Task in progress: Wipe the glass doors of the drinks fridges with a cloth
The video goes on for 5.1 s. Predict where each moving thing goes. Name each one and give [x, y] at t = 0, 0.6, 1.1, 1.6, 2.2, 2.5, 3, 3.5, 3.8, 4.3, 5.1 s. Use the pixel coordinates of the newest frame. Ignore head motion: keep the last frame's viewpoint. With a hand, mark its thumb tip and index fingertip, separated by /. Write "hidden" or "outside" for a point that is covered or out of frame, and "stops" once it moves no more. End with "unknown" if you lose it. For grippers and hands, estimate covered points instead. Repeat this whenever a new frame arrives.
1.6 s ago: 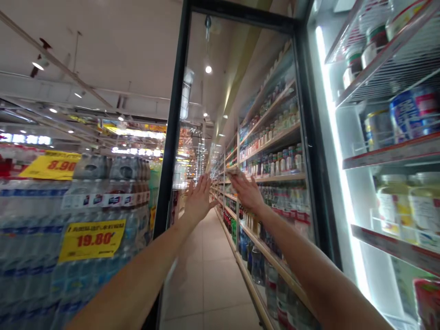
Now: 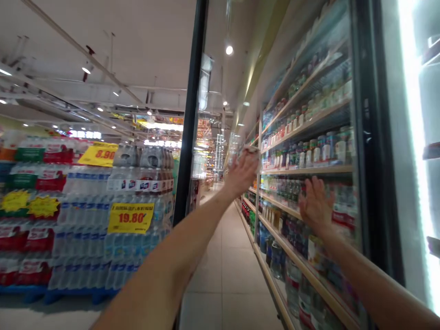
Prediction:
small beige cloth: [250, 154] [213, 136] [208, 143] [244, 147] [307, 210] [266, 148] [245, 164] [221, 186] [212, 189] [215, 204] [245, 225]
left hand: [250, 167]/[252, 156] [229, 154]/[228, 142] [228, 166]/[230, 151] [254, 168]/[257, 155] [297, 215]/[307, 212] [278, 175]/[281, 163] [249, 188]/[256, 177] [219, 206]/[227, 196] [216, 216]/[224, 204] [217, 232]/[224, 219] [240, 243]/[250, 232]
right hand: [301, 197]/[306, 180] [310, 202]/[314, 186] [315, 203]/[319, 186] [302, 188]/[302, 174] [320, 201]/[320, 186] [322, 205]/[325, 190] [315, 209]/[320, 192] [279, 210]/[274, 195] [273, 216]/[268, 201] [278, 224]/[273, 208] [288, 238]/[288, 219]

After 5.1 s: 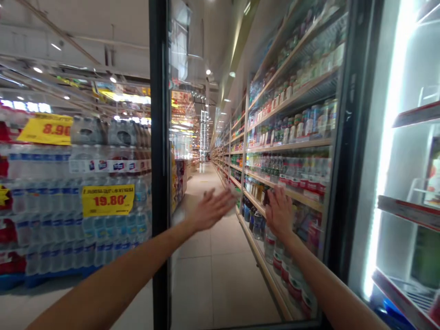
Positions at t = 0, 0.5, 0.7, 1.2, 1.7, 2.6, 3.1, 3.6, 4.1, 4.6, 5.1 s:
small beige cloth: [229, 197] [223, 145] [249, 189] [181, 166] [186, 183] [206, 155] [229, 169] [223, 152] [251, 136] [262, 142] [267, 154]
left hand: [224, 214]/[234, 203] [230, 175]/[237, 163] [239, 200]/[251, 193] [196, 184]/[196, 169] [196, 203]/[196, 187] [209, 174]/[215, 162] [219, 178]/[228, 168] [226, 169]/[229, 152] [206, 162]/[197, 142] [215, 167]/[202, 146] [231, 185]/[221, 166]
right hand: [268, 206]/[269, 189] [275, 205]/[280, 189] [274, 206]/[278, 189] [272, 206]/[274, 190] [270, 206]/[274, 190] [264, 204]/[263, 188] [263, 203]/[261, 188] [236, 184]/[233, 165] [250, 152]/[250, 140] [264, 160]/[261, 146] [272, 169]/[268, 155]

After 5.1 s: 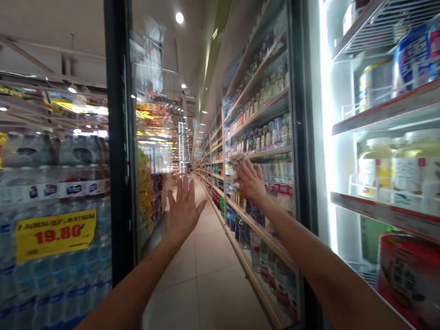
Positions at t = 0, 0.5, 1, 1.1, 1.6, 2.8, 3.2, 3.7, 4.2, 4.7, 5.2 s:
small beige cloth: [239, 163] [233, 184] [230, 197] [267, 190] [275, 203] [242, 239] [283, 244] [297, 227] [300, 210] [283, 196] [292, 177]
left hand: [205, 198]/[193, 179] [206, 208]/[196, 188] [208, 214]/[198, 195] [208, 217]/[198, 198] [210, 236]/[202, 215] [209, 256]/[205, 233] [207, 266]/[205, 242] [208, 267]/[206, 243] [209, 268]/[206, 244] [209, 268]/[205, 245] [204, 214]/[196, 194]
right hand: [244, 177]/[240, 165] [241, 198]/[235, 186] [237, 211]/[230, 199] [258, 202]/[259, 189] [264, 214]/[265, 199] [244, 256]/[239, 239] [268, 258]/[272, 241] [281, 240]/[288, 225] [284, 221]/[290, 207] [271, 208]/[274, 193] [278, 191]/[282, 177]

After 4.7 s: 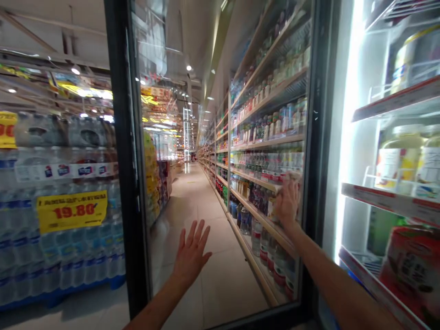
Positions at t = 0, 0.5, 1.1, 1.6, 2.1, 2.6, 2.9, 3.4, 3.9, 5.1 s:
small beige cloth: [290, 185] [302, 167] [257, 141] [226, 135] [207, 143] [178, 126] [143, 147] [217, 128] [220, 160] [292, 158]
left hand: [213, 249]/[210, 228] [210, 199]/[202, 179] [202, 178]/[192, 158] [196, 175]/[186, 154] [188, 175]/[177, 153] [165, 190]/[169, 175] [133, 197]/[141, 189] [173, 190]/[173, 171] [197, 195]/[189, 173] [203, 198]/[195, 176]
right hand: [277, 197]/[281, 182] [286, 180]/[290, 166] [265, 157]/[260, 144] [240, 150]/[230, 138] [222, 155]/[212, 143] [186, 140]/[175, 125] [159, 167]/[143, 158] [214, 156]/[205, 141] [233, 170]/[225, 156] [280, 165]/[282, 156]

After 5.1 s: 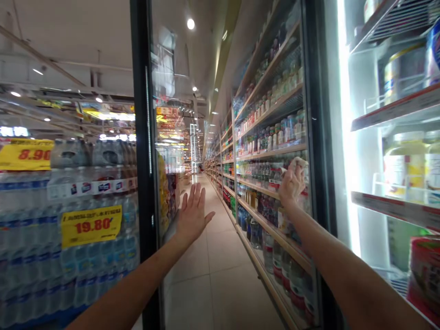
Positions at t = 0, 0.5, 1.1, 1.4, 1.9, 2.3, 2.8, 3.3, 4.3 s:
small beige cloth: [296, 168] [277, 167] [249, 188] [292, 177] [286, 187] [297, 195] [294, 199] [276, 206] [244, 234]
left hand: [212, 210]/[204, 189] [212, 209]/[204, 189] [212, 210]/[204, 189] [213, 210]/[205, 189] [214, 221]/[207, 201] [214, 225]/[207, 205] [220, 238]/[213, 215] [225, 247]/[221, 223] [227, 252]/[227, 229]
right hand: [284, 175]/[286, 166] [274, 181]/[274, 167] [262, 197]/[253, 187] [281, 189]/[283, 175] [276, 199]/[277, 184] [283, 206]/[286, 191] [280, 211]/[283, 195] [271, 220]/[269, 205] [256, 246]/[241, 235]

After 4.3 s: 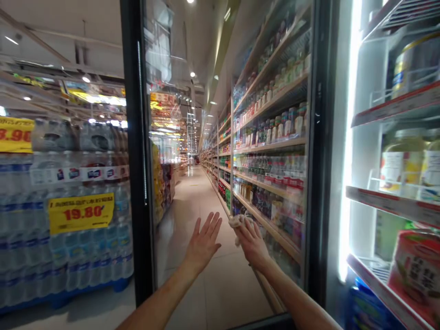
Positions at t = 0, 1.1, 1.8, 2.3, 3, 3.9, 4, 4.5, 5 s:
small beige cloth: [239, 225] [286, 223] [239, 247] [252, 236] [292, 198] [289, 182] [282, 174] [269, 155] [243, 142]
left hand: [222, 241]/[222, 219] [219, 252]/[221, 227] [216, 253]/[217, 233] [215, 254]/[216, 234] [216, 237]/[213, 214] [215, 238]/[213, 216] [215, 238]/[213, 216] [206, 197]/[200, 173] [206, 197]/[199, 174]
right hand: [250, 236]/[236, 225] [269, 234]/[275, 218] [250, 261]/[236, 248] [258, 249]/[252, 235] [284, 206]/[288, 191] [277, 189]/[280, 174] [274, 188]/[277, 172] [267, 168]/[263, 154] [248, 157]/[241, 144]

